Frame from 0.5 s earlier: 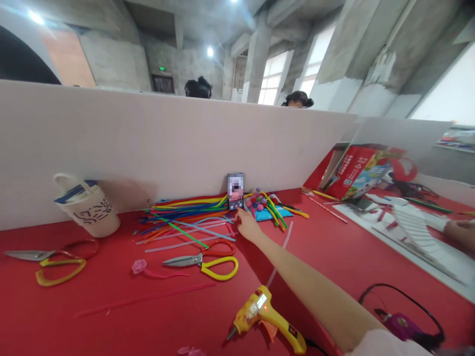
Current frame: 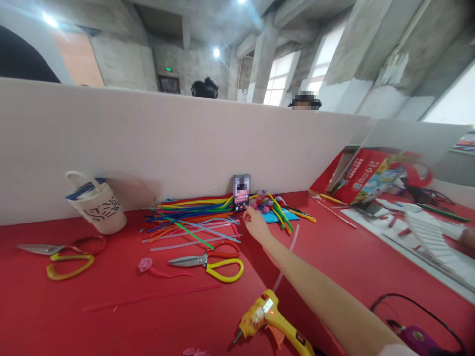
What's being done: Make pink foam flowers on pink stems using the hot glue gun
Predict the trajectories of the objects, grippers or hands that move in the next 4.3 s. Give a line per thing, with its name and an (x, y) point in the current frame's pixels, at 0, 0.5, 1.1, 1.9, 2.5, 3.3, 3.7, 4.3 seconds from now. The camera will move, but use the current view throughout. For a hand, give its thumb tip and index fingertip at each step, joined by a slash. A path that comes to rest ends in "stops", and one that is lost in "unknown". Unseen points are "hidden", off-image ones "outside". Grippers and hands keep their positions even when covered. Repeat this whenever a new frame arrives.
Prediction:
long pink pipe cleaner: (151, 297) (151, 297) outside (169, 333) outside outside outside outside

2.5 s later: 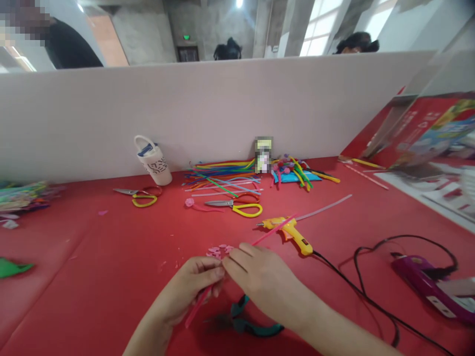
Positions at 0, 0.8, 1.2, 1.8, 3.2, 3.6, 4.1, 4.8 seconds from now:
long pink pipe cleaner: (239, 253) (298, 251) (225, 262) (227, 263) (226, 268) (228, 271) (226, 262) (226, 265)
left hand: (227, 269)/(226, 283) (224, 277)/(221, 275) (224, 261)/(222, 262) (227, 260)/(226, 267) (223, 260)/(223, 266) (224, 261)/(219, 269) (222, 257)/(221, 263) (224, 260)/(224, 263)
right hand: (235, 271)/(226, 268) (236, 255)/(228, 253) (239, 263)/(229, 264) (236, 263)/(226, 263) (234, 266)/(230, 274) (234, 262)/(228, 273) (231, 261)/(223, 260) (234, 262)/(226, 268)

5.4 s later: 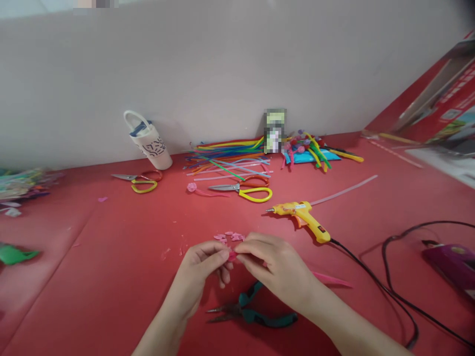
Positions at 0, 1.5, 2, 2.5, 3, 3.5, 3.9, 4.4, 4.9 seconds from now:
long pink pipe cleaner: (233, 256) (234, 258) (298, 238) (241, 263) (231, 256) (230, 253) (229, 250) (232, 254) (235, 255)
left hand: (232, 253)/(233, 260) (229, 257)/(231, 261) (235, 271)/(234, 277) (237, 274)/(233, 278) (228, 255)/(226, 263) (229, 252)/(225, 254) (230, 253)/(225, 249) (227, 253)/(227, 248) (233, 250)/(229, 264)
right hand: (243, 255)/(234, 261) (245, 252)/(233, 257) (250, 262)/(241, 266) (255, 262)/(244, 263) (244, 262)/(244, 277) (240, 262)/(233, 272) (235, 259)/(231, 269) (243, 255)/(242, 271) (245, 260)/(247, 276)

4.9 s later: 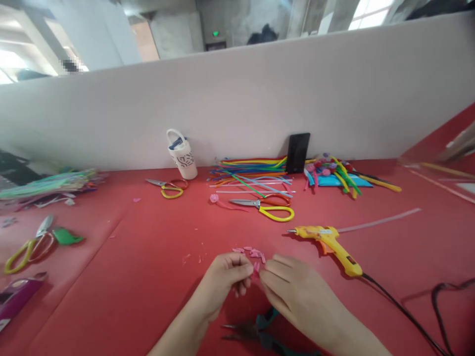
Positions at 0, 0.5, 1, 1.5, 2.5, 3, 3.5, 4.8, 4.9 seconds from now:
long pink pipe cleaner: (256, 269) (259, 263) (251, 269) (256, 279) (266, 318) (254, 228) (238, 217) (253, 219) (338, 225)
left hand: (255, 264)/(250, 278) (261, 274)/(260, 275) (249, 280)/(250, 277) (254, 281)/(250, 284) (251, 277)/(248, 283) (259, 286)/(255, 291) (264, 296)/(258, 299) (244, 220)/(251, 231) (244, 226)/(250, 237)
right hand: (266, 276)/(268, 294) (274, 268)/(275, 285) (262, 271)/(262, 281) (261, 281)/(259, 288) (257, 288)/(256, 292) (255, 277)/(263, 281) (265, 292)/(255, 291) (264, 229)/(254, 233) (266, 231)/(258, 238)

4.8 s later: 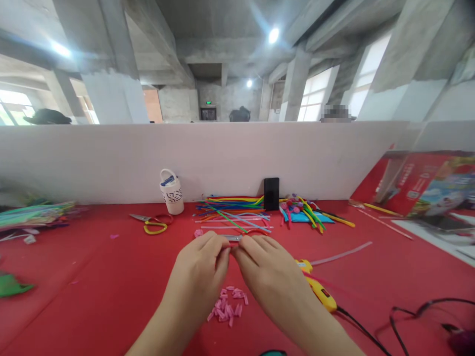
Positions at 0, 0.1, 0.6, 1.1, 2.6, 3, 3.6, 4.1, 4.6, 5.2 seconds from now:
long pink pipe cleaner: (232, 246) (293, 248) (250, 273) (233, 246) (246, 279) (229, 244) (242, 267) (241, 247) (233, 247) (248, 265)
left hand: (225, 247)/(231, 257) (225, 253)/(229, 264) (248, 282)/(242, 284) (226, 248)/(231, 259) (238, 280)/(241, 288) (225, 242)/(228, 248) (231, 271)/(237, 289) (236, 250)/(238, 259) (222, 248)/(229, 258) (243, 268)/(236, 269)
right hand: (240, 254)/(233, 261) (242, 255)/(236, 264) (249, 265)/(253, 275) (240, 253)/(233, 259) (247, 269)/(251, 279) (236, 251)/(228, 255) (248, 271)/(251, 282) (240, 242)/(237, 254) (239, 257)/(230, 261) (241, 253)/(247, 258)

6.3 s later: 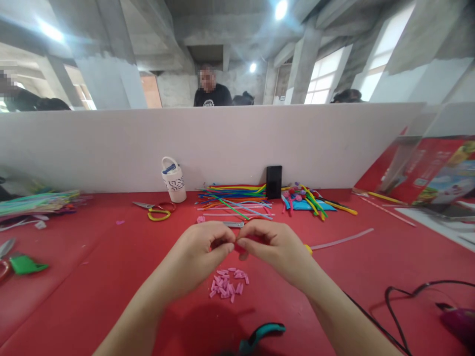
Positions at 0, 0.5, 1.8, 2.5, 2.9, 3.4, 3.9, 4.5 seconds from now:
long pink pipe cleaner: (239, 247) (239, 227) (255, 228) (243, 234) (241, 236) (250, 233) (279, 220) (247, 214)
left hand: (227, 244)/(233, 256) (248, 231)/(245, 229) (238, 235)/(237, 232) (235, 228)/(234, 227) (239, 229)/(236, 225) (233, 234)/(240, 235) (252, 254)/(255, 260) (246, 236)/(248, 245)
right hand: (238, 242)/(239, 248) (246, 225)/(244, 231) (253, 217)/(249, 204) (250, 231)/(241, 236) (248, 232)/(236, 225) (253, 232)/(239, 232) (298, 194)/(294, 198) (287, 240)/(264, 209)

